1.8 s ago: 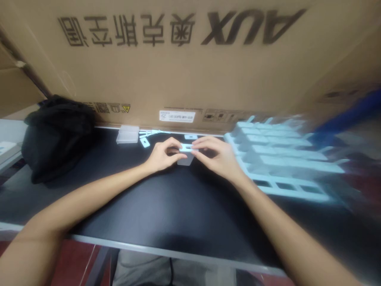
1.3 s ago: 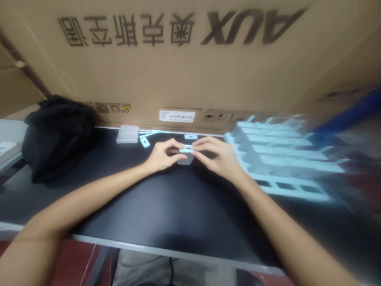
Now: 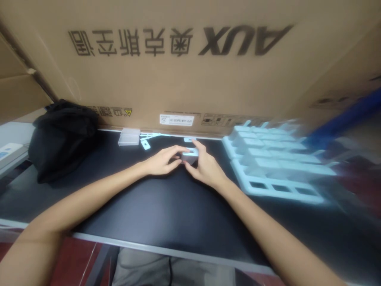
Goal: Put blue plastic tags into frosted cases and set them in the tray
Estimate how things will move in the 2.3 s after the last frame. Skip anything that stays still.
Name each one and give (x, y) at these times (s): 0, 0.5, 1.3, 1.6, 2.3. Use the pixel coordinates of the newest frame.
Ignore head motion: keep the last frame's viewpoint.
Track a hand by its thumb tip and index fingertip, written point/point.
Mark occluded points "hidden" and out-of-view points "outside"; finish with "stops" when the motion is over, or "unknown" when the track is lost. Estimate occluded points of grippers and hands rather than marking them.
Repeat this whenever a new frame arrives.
blue plastic stick: (161, 134) (166, 136) (172, 138) (175, 139) (197, 142)
left hand: (181, 162)/(191, 153) (162, 136)/(168, 134) (166, 135)/(170, 135) (169, 137)/(173, 136) (194, 142)/(195, 139)

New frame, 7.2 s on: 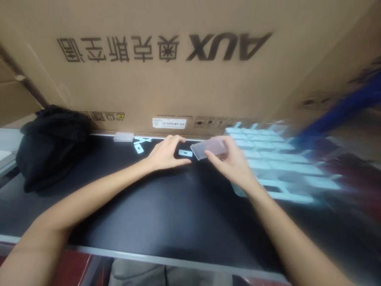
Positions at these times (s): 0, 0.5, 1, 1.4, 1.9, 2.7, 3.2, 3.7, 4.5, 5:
frosted plastic case: (207, 149) (201, 152) (197, 153) (192, 157) (193, 155) (209, 142) (198, 149) (184, 168) (277, 175) (280, 179)
blue slotted plastic tag: (185, 153) (187, 156) (191, 163) (189, 164) (190, 164) (195, 149) (185, 146) (173, 162) hidden hidden
blue plastic stick: (141, 138) (141, 138) (141, 138) (141, 138) (150, 140) (185, 153) (181, 144) (174, 154) hidden hidden
left hand: (189, 162)/(184, 144) (189, 166)/(184, 150) (187, 167)/(187, 153) (185, 167)/(185, 154) (152, 140)/(154, 136) (183, 158)/(182, 149) (184, 142)/(181, 142) (177, 134)/(182, 141) (151, 153)/(149, 152) (145, 152)/(144, 151)
right hand: (205, 152)/(211, 144) (204, 155)/(201, 140) (202, 155)/(196, 142) (197, 158)/(190, 145) (197, 159)/(191, 145) (214, 145)/(221, 135) (196, 155)/(200, 142) (179, 173)/(182, 163) (270, 179)/(272, 170) unknown

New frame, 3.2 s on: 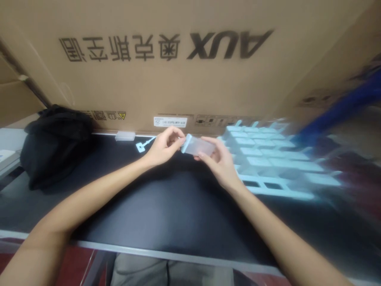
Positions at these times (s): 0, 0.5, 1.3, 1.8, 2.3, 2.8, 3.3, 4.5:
frosted plastic case: (199, 147) (185, 166) (278, 171) (281, 175) (284, 179) (286, 182) hidden (279, 183)
frosted plastic case: (125, 136) (125, 136) (125, 136) (125, 136) (125, 136) (125, 136) (124, 138) (191, 163)
blue slotted plastic tag: (186, 144) (174, 159) hidden hidden hidden hidden hidden (297, 178)
blue slotted plastic tag: (141, 147) (141, 147) (141, 147) (141, 147) (141, 147) (141, 147) (141, 147) (147, 158)
blue plastic stick: (182, 141) (175, 152) hidden hidden hidden hidden hidden (310, 171)
left hand: (186, 139)/(182, 140) (179, 131)/(183, 139) (152, 151)/(151, 150) (147, 151)/(146, 149) (146, 152)/(146, 150) (147, 152)/(147, 150) (123, 144)/(121, 137) (145, 162)/(145, 162)
right hand: (198, 153)/(201, 139) (181, 170)/(184, 161) (271, 175)/(273, 167) unknown

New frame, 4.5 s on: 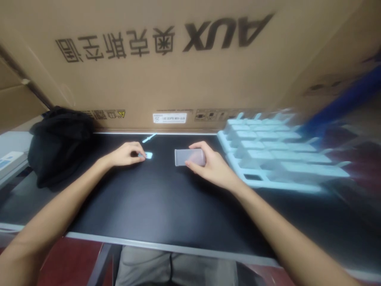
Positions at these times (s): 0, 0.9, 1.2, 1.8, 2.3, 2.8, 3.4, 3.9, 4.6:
frosted plastic case: (189, 157) (179, 163) (175, 166) (173, 168) (194, 151) (193, 151) (190, 159) (256, 163) (258, 175)
blue slotted plastic tag: (147, 155) (173, 174) (171, 175) (171, 175) (179, 152) (179, 151) (192, 145) (261, 155) (266, 167)
blue plastic stick: (148, 138) (148, 138) (148, 138) (148, 138) (152, 137) (174, 153) (191, 138) hidden hidden
left hand: (146, 159)/(146, 159) (174, 180)/(170, 166) (174, 181)/(169, 165) (172, 179)/(169, 165) (152, 142)/(151, 138) (173, 157)/(171, 147) (187, 158)/(183, 138) (256, 168)/(251, 160) (260, 174)/(260, 168)
right hand: (187, 163)/(191, 151) (183, 167)/(178, 156) (180, 169)/(172, 159) (178, 170)/(170, 161) (195, 153)/(194, 144) (193, 152)/(196, 144) (194, 159)/(195, 143) (271, 162)/(270, 161) (277, 172)/(277, 171)

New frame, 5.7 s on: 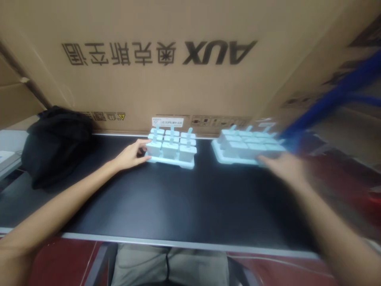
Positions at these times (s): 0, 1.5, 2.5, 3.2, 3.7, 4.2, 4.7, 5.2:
frosted plastic case: hidden hidden (180, 143) (187, 139) (191, 139) stops
frosted plastic case: (261, 175) (261, 175) (261, 175) (261, 175) (261, 175) (261, 175) (261, 178) (227, 171)
blue slotted plastic tag: (277, 169) (277, 169) (277, 169) (277, 169) (277, 169) (277, 169) (271, 167) (230, 164)
light blue plastic tray: (171, 151) (258, 167) (250, 167) stops
left hand: (149, 158)/(150, 141) (221, 160)/(218, 155) (162, 146)/(163, 144) (166, 150)/(168, 146) (167, 144)/(169, 142) (164, 142)/(163, 138) (163, 142)/(163, 140) (169, 142)/(169, 147)

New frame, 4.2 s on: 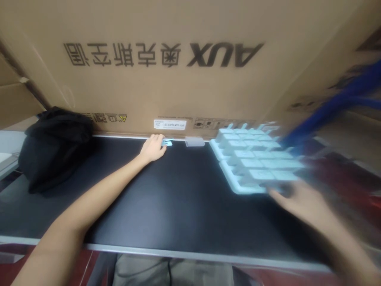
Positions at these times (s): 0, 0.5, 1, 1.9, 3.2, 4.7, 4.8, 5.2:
frosted plastic case: (265, 181) (271, 184) (235, 177) (186, 167) (196, 149) stops
blue slotted plastic tag: (282, 175) (279, 172) (237, 169) (180, 163) (165, 149) stops
left hand: (166, 145)/(165, 141) (165, 145)/(165, 142) (172, 145)/(172, 150) (159, 146)/(160, 146) (160, 155)/(164, 153) stops
right hand: (270, 185)/(280, 189) (259, 179)/(277, 192) unknown

